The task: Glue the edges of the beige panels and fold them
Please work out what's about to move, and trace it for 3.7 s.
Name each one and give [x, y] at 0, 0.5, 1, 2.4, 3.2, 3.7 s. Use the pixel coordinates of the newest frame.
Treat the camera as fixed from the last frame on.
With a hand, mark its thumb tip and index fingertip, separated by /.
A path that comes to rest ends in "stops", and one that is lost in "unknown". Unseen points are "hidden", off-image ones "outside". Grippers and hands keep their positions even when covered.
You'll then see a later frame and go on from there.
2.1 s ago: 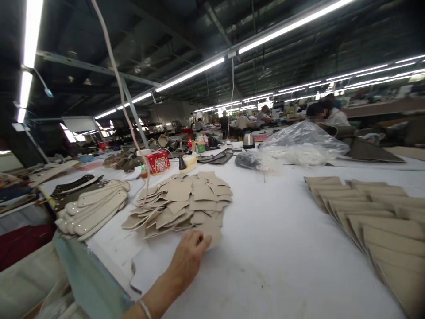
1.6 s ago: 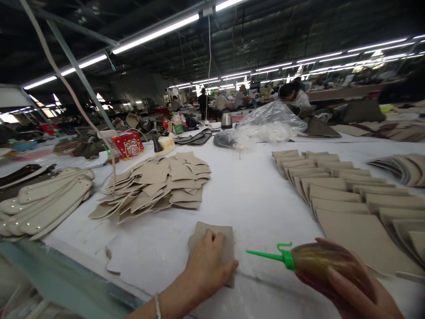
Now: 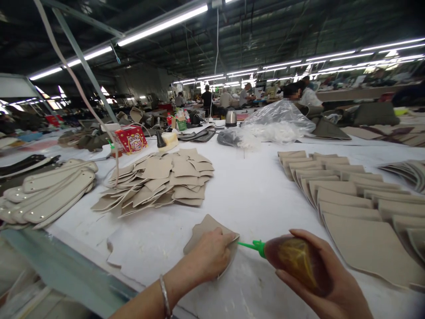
glue bottle with green nozzle: [292, 259] [285, 252] [281, 244] [280, 263] [276, 276] [277, 271]
left hand: [224, 248]/[239, 239] [226, 247]/[240, 241] [228, 251]/[238, 248] [224, 258]/[234, 248] [226, 260]/[234, 245] [225, 259]/[234, 241]
right hand: [283, 262]/[293, 236] [274, 255]/[284, 230] [271, 247]/[279, 226] [272, 263]/[277, 242] [273, 272]/[278, 249] [275, 270]/[279, 245]

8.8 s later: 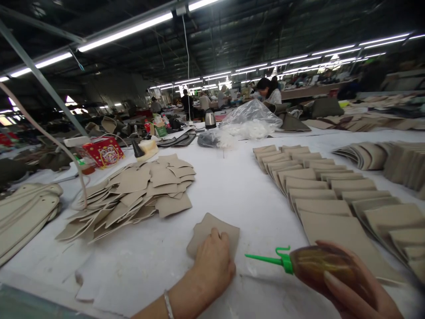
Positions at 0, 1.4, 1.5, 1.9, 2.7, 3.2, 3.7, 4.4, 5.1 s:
glue bottle with green nozzle: [322, 269] [278, 237] [278, 239] [279, 242] [274, 255] [273, 266] [278, 265] [279, 265] [281, 246]
left hand: [227, 261]/[226, 247] [224, 249]/[232, 246] [224, 249]/[231, 246] [224, 250]/[231, 246] [223, 250]/[234, 240] [224, 251]/[233, 236] stops
right hand: [323, 271]/[320, 245] [270, 241]/[275, 220] [270, 242]/[275, 221] [271, 243]/[276, 222] [270, 253]/[274, 232] [269, 262]/[274, 241] [273, 265]/[277, 244] [275, 265]/[278, 242] [277, 249]/[282, 227]

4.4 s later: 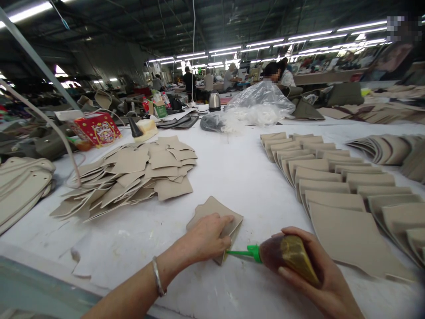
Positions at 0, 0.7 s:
glue bottle with green nozzle: [286, 257] [290, 238]
right hand: [282, 257]/[286, 234] [284, 240]/[292, 219]

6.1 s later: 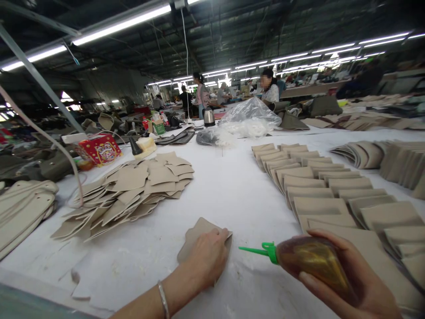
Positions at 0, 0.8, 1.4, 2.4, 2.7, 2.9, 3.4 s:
glue bottle with green nozzle: hidden [272, 243] [276, 236] [275, 258] [275, 266] [275, 274] [280, 255]

